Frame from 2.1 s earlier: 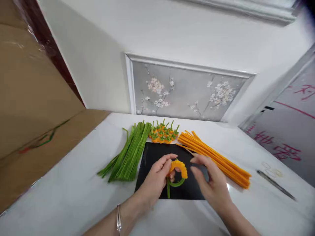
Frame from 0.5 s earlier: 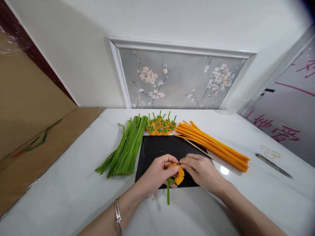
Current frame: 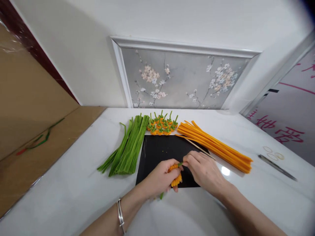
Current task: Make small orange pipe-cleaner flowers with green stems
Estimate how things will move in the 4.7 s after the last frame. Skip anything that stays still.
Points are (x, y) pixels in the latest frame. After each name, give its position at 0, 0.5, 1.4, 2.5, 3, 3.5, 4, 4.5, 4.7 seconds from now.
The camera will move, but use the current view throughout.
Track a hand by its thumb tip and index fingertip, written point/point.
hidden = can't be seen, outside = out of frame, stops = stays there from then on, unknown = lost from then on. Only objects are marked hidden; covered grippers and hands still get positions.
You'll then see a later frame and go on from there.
orange pipe-cleaner flower with green stem: (176, 175) (172, 162) (176, 162) (176, 161) (176, 160) (175, 165) (176, 172) (175, 172) (174, 168)
left hand: (183, 169)/(183, 173) (177, 159)/(180, 156) (177, 164)/(178, 162) (183, 162)/(180, 163) (183, 166)/(179, 149) (179, 170)/(183, 165) (182, 160)/(183, 165) (180, 163)/(180, 170) (178, 159)/(178, 165)
right hand: (186, 160)/(185, 165) (197, 156)/(196, 158) (182, 162)/(177, 158) (183, 159)/(178, 161) (185, 158)/(180, 160) (185, 160)/(186, 171) (183, 162)/(182, 169) (188, 160)/(190, 168) (191, 159)/(193, 166)

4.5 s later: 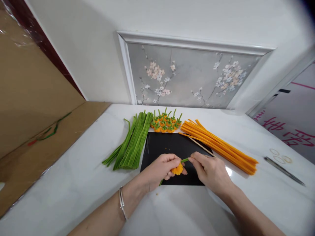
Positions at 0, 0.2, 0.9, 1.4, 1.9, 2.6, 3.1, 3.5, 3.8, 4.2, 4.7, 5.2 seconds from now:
orange pipe-cleaner flower with green stem: (178, 168) (177, 165) (178, 160) (183, 156) (183, 156) (184, 157) (184, 154) (185, 156) (179, 163) (181, 160) (184, 156) (185, 157)
left hand: (184, 160)/(183, 167) (181, 156)/(181, 161) (186, 167)/(186, 165) (185, 168)/(179, 150) (180, 154)/(183, 156) (179, 159)/(180, 157) (179, 158)/(179, 160) (174, 148)/(179, 157) (183, 162)/(182, 160) (183, 158)/(184, 155) (182, 160)/(186, 150) (183, 162)/(181, 139)
right hand: (192, 158)/(193, 165) (194, 157)/(196, 164) (190, 162)/(179, 158) (195, 156)/(187, 153) (193, 155)/(188, 154) (199, 153)/(193, 153) (193, 157)/(187, 146) (191, 157)/(187, 158) (185, 163)/(184, 168) (186, 163)/(181, 159) (191, 159)/(190, 164) (191, 159)/(194, 168)

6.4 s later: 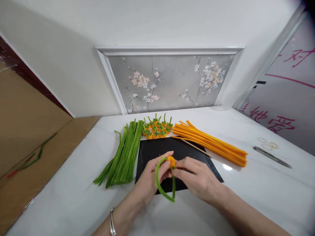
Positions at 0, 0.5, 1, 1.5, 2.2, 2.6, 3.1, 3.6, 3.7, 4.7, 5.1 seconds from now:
orange pipe-cleaner flower with green stem: (171, 163) (173, 172) (175, 168) (173, 168) (172, 175) (177, 176) (175, 171) (172, 169) (171, 169) (173, 184) (174, 176)
left hand: (173, 160)/(175, 152) (178, 167)/(183, 158) (179, 164)/(181, 161) (175, 162)/(177, 159) (179, 163)/(181, 166) (180, 171)/(186, 182) (183, 174)/(189, 169) (174, 161)/(178, 167) (173, 160)/(177, 166) (178, 175)/(176, 156) (177, 169)/(180, 172)
right hand: (179, 172)/(171, 175) (179, 170)/(168, 172) (181, 164)/(177, 167) (182, 177)/(174, 179) (182, 172)/(175, 177) (182, 174)/(179, 183) (179, 168)/(186, 176) (181, 174)/(173, 179) (180, 174)/(172, 179) (180, 169)/(177, 174) (185, 170)/(181, 176)

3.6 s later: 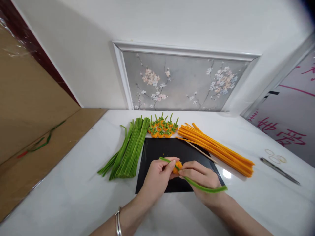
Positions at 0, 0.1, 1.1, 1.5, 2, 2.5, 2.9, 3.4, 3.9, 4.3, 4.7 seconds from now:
orange pipe-cleaner flower with green stem: (177, 168) (176, 168) (177, 183) (178, 175) (182, 172) (180, 171) (180, 167) (178, 167) (181, 170) (177, 171) (180, 167)
left hand: (180, 160)/(183, 167) (179, 159)/(182, 166) (183, 175)/(181, 156) (182, 169)/(185, 173) (181, 173)/(183, 180) (179, 164)/(182, 169) (178, 163)/(178, 169) (176, 160)/(175, 167) (178, 164)/(180, 168) (182, 165)/(182, 161) (183, 162)/(184, 161)
right hand: (186, 174)/(177, 178) (185, 174)/(177, 178) (185, 169)/(180, 173) (190, 170)/(185, 177) (191, 167)/(184, 173) (185, 172)/(180, 178) (181, 179)/(176, 181) (189, 164)/(185, 169) (180, 168)/(183, 167) (187, 165)/(182, 163) (186, 172)/(180, 176)

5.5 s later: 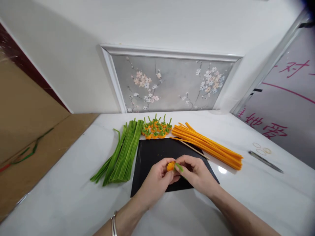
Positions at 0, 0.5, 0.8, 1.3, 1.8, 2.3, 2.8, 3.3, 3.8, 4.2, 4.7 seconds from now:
left hand: (182, 170)/(180, 165) (178, 169)/(178, 160) (180, 169)/(181, 164) (183, 173)/(176, 158) (178, 168)/(181, 161) (176, 164)/(174, 164) (175, 168)/(176, 169) (175, 168)/(175, 166) (174, 169)/(179, 168) (176, 166)/(176, 167) (173, 170)/(175, 168)
right hand: (176, 167)/(176, 171) (179, 164)/(178, 168) (178, 166)/(177, 170) (180, 163)/(179, 167) (179, 164)/(178, 169) (182, 161)/(179, 158) (179, 167)/(178, 168) (181, 168)/(177, 170) (182, 168)/(178, 170) (182, 168)/(175, 168) (177, 167)/(176, 169)

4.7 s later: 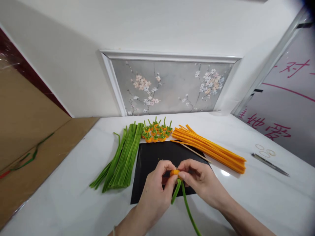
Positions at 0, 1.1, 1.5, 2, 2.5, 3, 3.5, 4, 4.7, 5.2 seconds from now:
orange pipe-cleaner flower with green stem: (175, 174) (178, 172) (176, 172) (177, 172) (175, 176) (176, 175) (173, 172) (172, 169) (172, 165) (175, 172)
left hand: (175, 175)/(176, 173) (177, 174)/(179, 171) (178, 173)/(179, 171) (179, 172)/(177, 171) (178, 172)/(178, 171) (181, 178)/(181, 174) (178, 172)/(175, 170) (175, 169)/(174, 166) (174, 168)/(172, 162) (177, 168)/(175, 159)
right hand: (179, 172)/(178, 174) (183, 170)/(180, 174) (183, 171)/(180, 173) (178, 169)/(177, 173) (183, 171)/(175, 173) (180, 167)/(174, 168) (182, 175)/(175, 175) (182, 179)/(170, 179) (184, 172)/(177, 172) (183, 169)/(175, 171)

